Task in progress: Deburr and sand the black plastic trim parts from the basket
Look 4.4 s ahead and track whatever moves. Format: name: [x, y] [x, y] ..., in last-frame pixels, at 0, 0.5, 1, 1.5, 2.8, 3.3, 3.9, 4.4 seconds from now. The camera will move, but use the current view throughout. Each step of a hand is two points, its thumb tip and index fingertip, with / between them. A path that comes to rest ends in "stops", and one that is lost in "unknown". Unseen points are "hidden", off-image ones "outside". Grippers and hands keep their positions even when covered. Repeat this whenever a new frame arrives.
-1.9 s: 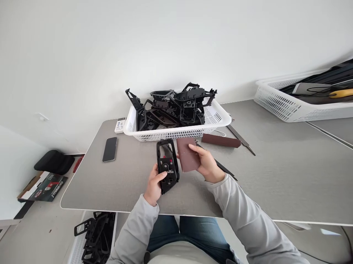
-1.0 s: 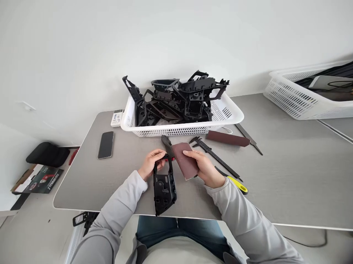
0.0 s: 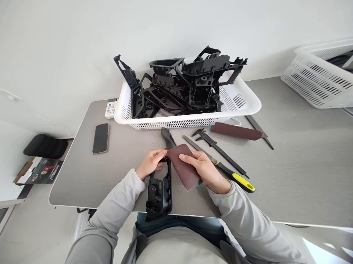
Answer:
black plastic trim frame: [159, 190] [159, 188] [160, 188] [162, 189] [169, 190] [157, 191] [156, 191] [157, 195]
folded maroon sandpaper sheet: [184, 166] [185, 168] [189, 163] [190, 162] [193, 163] [200, 174] [201, 172] [210, 186]
left hand: [170, 149]/[166, 159] [171, 150]/[162, 160] [174, 155]/[162, 162] [176, 160]/[168, 158] [178, 167]/[179, 163] [181, 177]/[176, 178] [181, 177]/[179, 177] [171, 187]/[174, 183]
right hand: [177, 156]/[179, 163] [178, 159]/[181, 167] [183, 152]/[183, 157] [183, 151]/[183, 156] [185, 151]/[186, 157] [186, 165]/[192, 171] [186, 163]/[192, 169] [195, 173]/[198, 180]

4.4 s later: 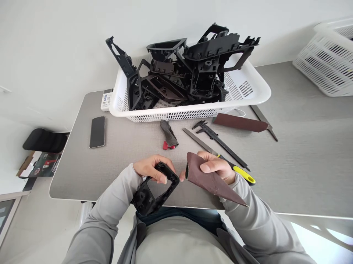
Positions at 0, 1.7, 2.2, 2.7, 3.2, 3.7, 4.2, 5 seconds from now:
black plastic trim frame: [156, 189] [158, 185] [158, 182] [162, 180] [166, 179] [166, 182] [162, 182] [161, 180]
folded maroon sandpaper sheet: [210, 180] [201, 171] [198, 169] [198, 162] [197, 161] [192, 161] [194, 165] [194, 162]
left hand: [169, 182]/[172, 177] [178, 157]/[165, 163] [170, 155]/[167, 157] [166, 147]/[169, 153] [164, 148]/[174, 150] [168, 153]/[177, 147] [172, 153]/[176, 142] [172, 151]/[172, 151]
right hand: [194, 167]/[197, 174] [190, 159]/[190, 167] [188, 157]/[190, 165] [189, 148]/[195, 156] [190, 147]/[188, 152] [186, 151]/[184, 152] [184, 154]/[185, 157] [187, 152]/[186, 155]

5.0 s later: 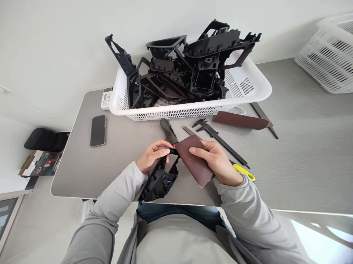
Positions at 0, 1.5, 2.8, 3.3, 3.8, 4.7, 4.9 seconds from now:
black plastic trim frame: [161, 178] [165, 179] [169, 175] [170, 169] [171, 168] [159, 177] [159, 177]
folded maroon sandpaper sheet: [194, 160] [189, 159] [186, 161] [191, 156] [187, 165] [178, 186] [177, 187]
left hand: [172, 149]/[172, 149] [171, 147]/[168, 145] [164, 141]/[161, 143] [168, 145]/[165, 139] [171, 145]/[171, 148] [167, 154]/[161, 161] [173, 152]/[162, 163]
right hand: [186, 149]/[186, 153] [182, 150]/[185, 156] [181, 151]/[177, 153] [186, 145]/[182, 146] unknown

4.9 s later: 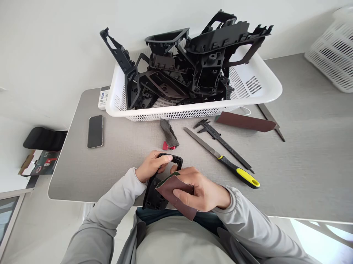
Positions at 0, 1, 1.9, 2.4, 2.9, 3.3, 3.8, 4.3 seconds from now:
folded maroon sandpaper sheet: [176, 195] [178, 211] hidden hidden hidden [180, 197] stops
left hand: [173, 156]/[161, 167] [171, 171]/[161, 177] [172, 164]/[162, 172] [173, 165]/[163, 172] [173, 164]/[163, 171] [173, 165]/[172, 156] [172, 163]/[172, 164] [170, 161]/[171, 164]
right hand: [174, 190]/[171, 197] [180, 212]/[167, 215] unknown

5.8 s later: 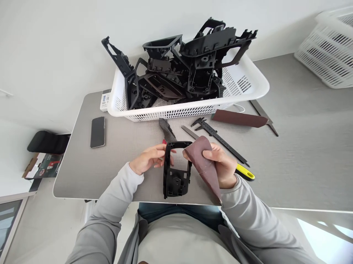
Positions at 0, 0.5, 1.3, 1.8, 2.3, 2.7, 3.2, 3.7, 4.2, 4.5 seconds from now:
black plastic trim frame: [178, 170] [177, 152] [168, 136] [169, 137] [165, 135] [168, 137] [168, 137] [167, 139] [165, 138] [163, 138]
folded maroon sandpaper sheet: [204, 165] [192, 163] [177, 160] [177, 160] [183, 161] [189, 161] [190, 159] [186, 161] [182, 165] [179, 163]
left hand: [167, 153]/[172, 152] [163, 148]/[160, 146] [159, 142]/[169, 137] [159, 142]/[171, 138] [156, 137]/[161, 137] [161, 142]/[163, 139] [167, 149]/[166, 139] [166, 150]/[166, 140] [162, 148]/[164, 140] [163, 148]/[166, 142]

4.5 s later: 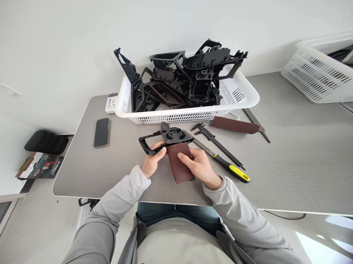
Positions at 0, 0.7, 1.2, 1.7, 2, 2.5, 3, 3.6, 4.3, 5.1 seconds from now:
black plastic trim frame: [167, 139] [165, 139] [160, 141] [159, 139] [154, 142] [150, 142] [146, 145] [152, 141] [163, 138] [150, 138]
folded maroon sandpaper sheet: [181, 163] [193, 158] [193, 159] [197, 156] [190, 163] [188, 161] [183, 160] [191, 158] [186, 162] [189, 160]
left hand: [166, 148]/[169, 143] [160, 140]/[162, 144] [168, 145]/[168, 144] [169, 146]/[167, 147] [173, 150]/[172, 149] [170, 147]/[170, 146] [171, 148]/[169, 149] [169, 148]/[170, 149] [176, 154]/[173, 154] [170, 147]/[170, 147]
right hand: [176, 154]/[178, 160] [192, 146]/[194, 151] [193, 147]/[193, 150] [196, 145]/[196, 149] [189, 151]/[188, 153] [186, 150]/[186, 154] [180, 153]/[183, 161] [189, 147]/[191, 151] [182, 151]/[182, 155] [186, 148]/[187, 152]

